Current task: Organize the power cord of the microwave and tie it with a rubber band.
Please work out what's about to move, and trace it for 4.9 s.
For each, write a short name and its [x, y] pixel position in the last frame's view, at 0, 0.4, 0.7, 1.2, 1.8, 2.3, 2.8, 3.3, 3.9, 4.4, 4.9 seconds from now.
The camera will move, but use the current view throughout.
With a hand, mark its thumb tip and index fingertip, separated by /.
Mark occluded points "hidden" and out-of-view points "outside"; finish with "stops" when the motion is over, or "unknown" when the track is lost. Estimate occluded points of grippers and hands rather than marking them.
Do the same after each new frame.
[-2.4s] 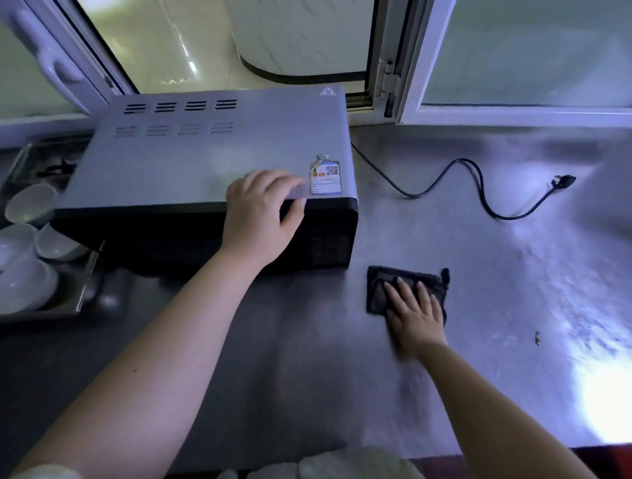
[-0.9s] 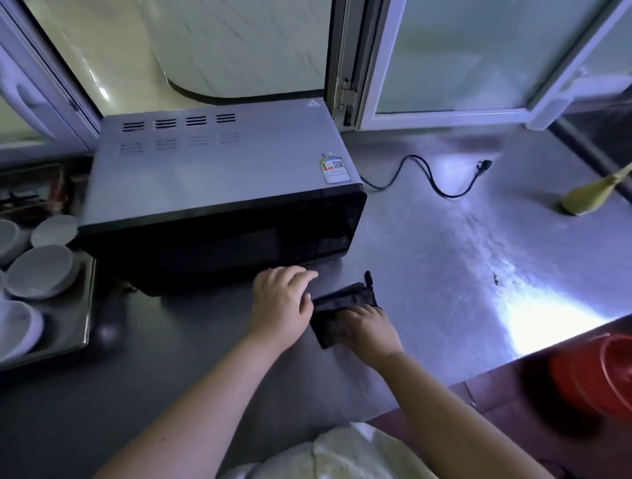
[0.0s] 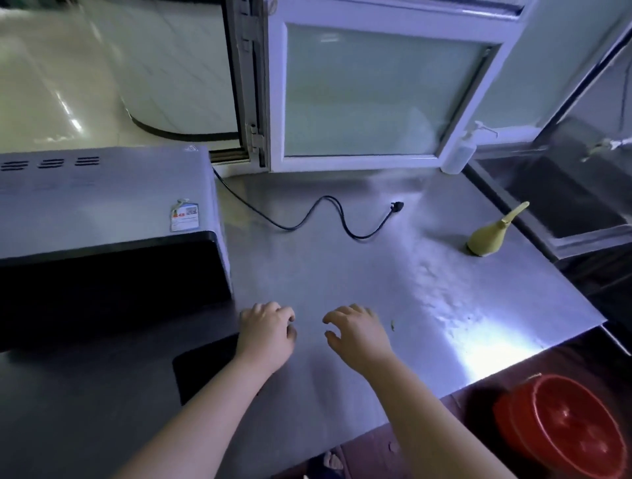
black power cord with plug: [330, 198] [330, 198] [330, 198] [330, 198] [327, 198] [316, 151] [307, 103] [296, 119] [287, 137] [301, 156] [295, 165]
left hand: [291, 325]/[293, 319] [314, 282]/[312, 276] [313, 250]/[313, 244] [319, 222]/[315, 210] [308, 217]/[303, 219] [315, 188]/[320, 189] [324, 165]/[332, 158] [315, 156]/[325, 154] [286, 143]/[314, 155] [303, 151]/[336, 171] [303, 179]/[308, 191]
right hand: [327, 325]/[322, 313] [354, 279]/[348, 270] [368, 251]/[360, 244] [370, 214]/[361, 210] [356, 236]/[359, 236] [362, 202]/[358, 201] [351, 190]/[346, 185] [327, 197]/[324, 193] [335, 176]/[332, 175] [324, 155]/[321, 156] [353, 153]/[350, 139]

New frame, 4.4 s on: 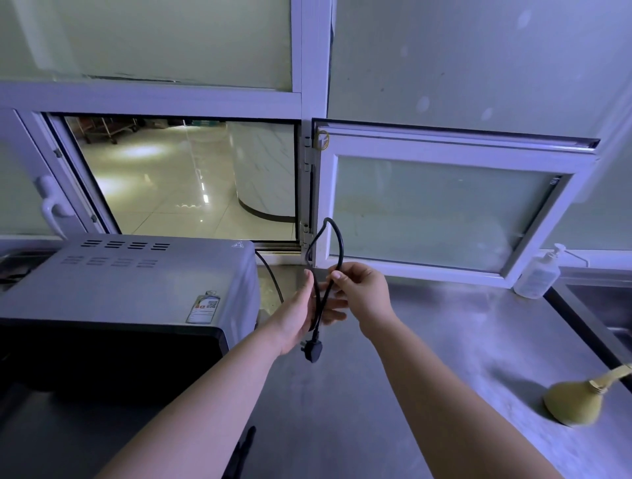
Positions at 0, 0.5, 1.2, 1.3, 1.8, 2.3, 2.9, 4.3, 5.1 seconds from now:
black power cord with plug: [324, 267] [317, 274] [325, 305] [324, 313] [330, 331] [331, 323] [322, 274] [326, 289] [329, 294]
left hand: [312, 269]/[348, 290] [312, 294]/[315, 306] [320, 311]/[309, 322] [321, 314]/[311, 321] [332, 327]/[306, 333] [323, 322]/[296, 328] [308, 277]/[309, 295] [347, 314]/[333, 279] [341, 311]/[345, 287]
right hand: [335, 274]/[331, 275] [367, 276]/[363, 263] [342, 314]/[329, 265] [339, 338]/[324, 279] [345, 349]/[338, 320] [348, 328]/[364, 323] [341, 272]/[358, 282] [342, 271]/[328, 273] [318, 272]/[329, 271]

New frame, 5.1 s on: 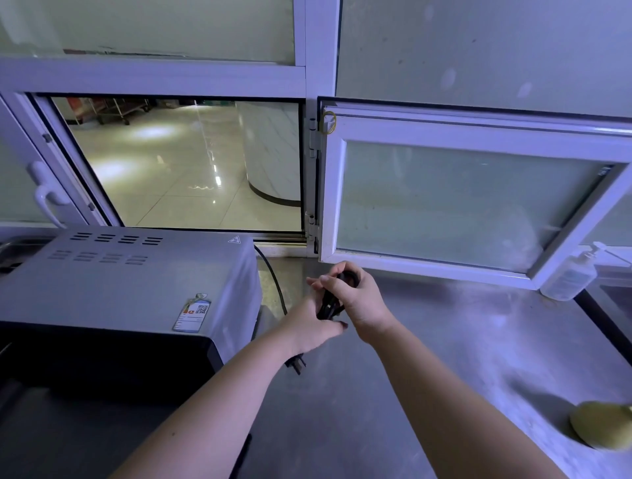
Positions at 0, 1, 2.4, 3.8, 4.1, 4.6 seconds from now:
black power cord with plug: [331, 301] [316, 273] [291, 167] [306, 246] [307, 265] [296, 281]
yellow rubber band: [329, 122] [329, 122] [322, 112] [333, 249] [341, 284] [349, 287]
left hand: [343, 323]/[348, 295] [347, 279]/[328, 303] [314, 166]/[309, 182] [338, 245]/[335, 253] [336, 273]/[332, 280] [326, 293]/[325, 294]
right hand: [317, 280]/[330, 279] [361, 235]/[357, 235] [327, 115]/[333, 118] [342, 245]/[335, 248] [354, 270]/[361, 281] [372, 281]/[367, 262]

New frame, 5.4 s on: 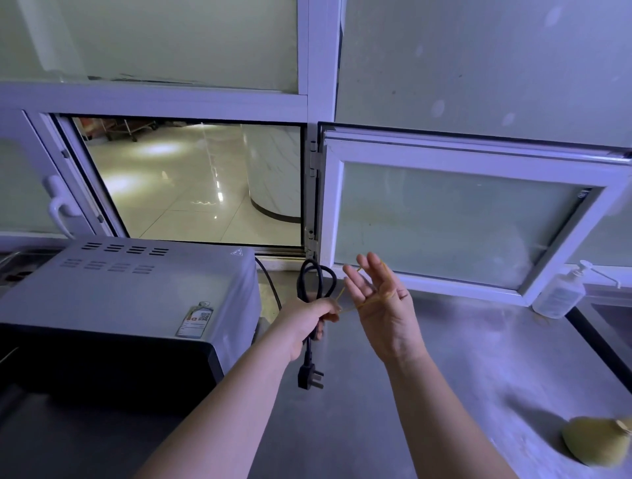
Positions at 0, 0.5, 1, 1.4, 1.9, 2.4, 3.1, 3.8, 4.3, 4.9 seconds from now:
black power cord with plug: [315, 293] [320, 301] [323, 300] [334, 303] [334, 312] [329, 301] [321, 294] [324, 292] [333, 301] [328, 310]
yellow rubber band: [343, 289] [365, 279] [334, 284] [327, 303] [325, 315] [326, 314] [325, 308] [330, 319] [356, 312] [342, 320]
left hand: [338, 307]/[335, 311] [347, 308]/[326, 322] [331, 317]/[319, 320] [338, 327]/[320, 329] [326, 330]/[326, 305] [326, 322]/[331, 294] [318, 315]/[317, 302] [321, 310]/[322, 300] [333, 321]/[340, 306] [327, 329]/[334, 317]
right hand: [376, 283]/[357, 258] [353, 299]/[356, 255] [319, 314]/[329, 266] [322, 328]/[318, 282] [325, 342]/[321, 299] [327, 337]/[338, 282] [357, 313]/[344, 328] [338, 357]/[344, 334] [378, 308]/[390, 298] [356, 312]/[347, 288]

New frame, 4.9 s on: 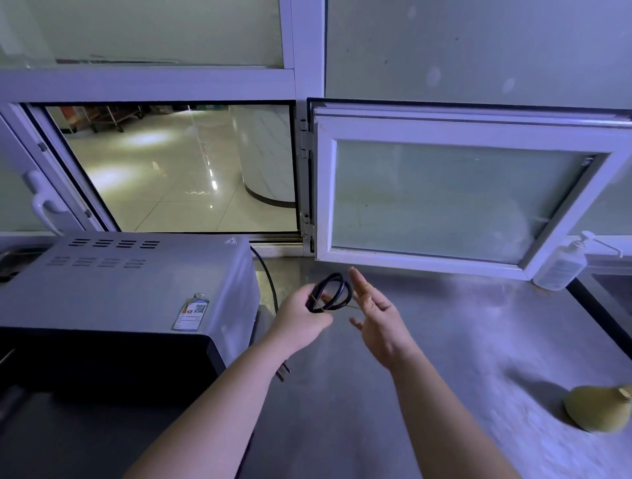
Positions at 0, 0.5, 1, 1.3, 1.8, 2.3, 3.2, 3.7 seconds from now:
black power cord with plug: [327, 295] [340, 290] [349, 303] [345, 300] [344, 299] [350, 304] [324, 314] [323, 307]
yellow rubber band: [341, 305] [357, 288] [354, 299] [343, 300] [338, 306] [343, 309] [328, 310] [323, 300]
left hand: [326, 315]/[332, 302] [344, 304]/[341, 298] [336, 306]/[343, 292] [333, 306]/[334, 303] [338, 311]/[333, 288] [343, 316]/[340, 294] [317, 313]/[315, 313] [317, 313]/[312, 308]
right hand: [355, 296]/[345, 272] [339, 307]/[349, 256] [339, 311]/[341, 278] [334, 311]/[332, 282] [336, 313]/[334, 291] [357, 296]/[350, 290] [350, 306]/[357, 305] [322, 315]/[324, 304]

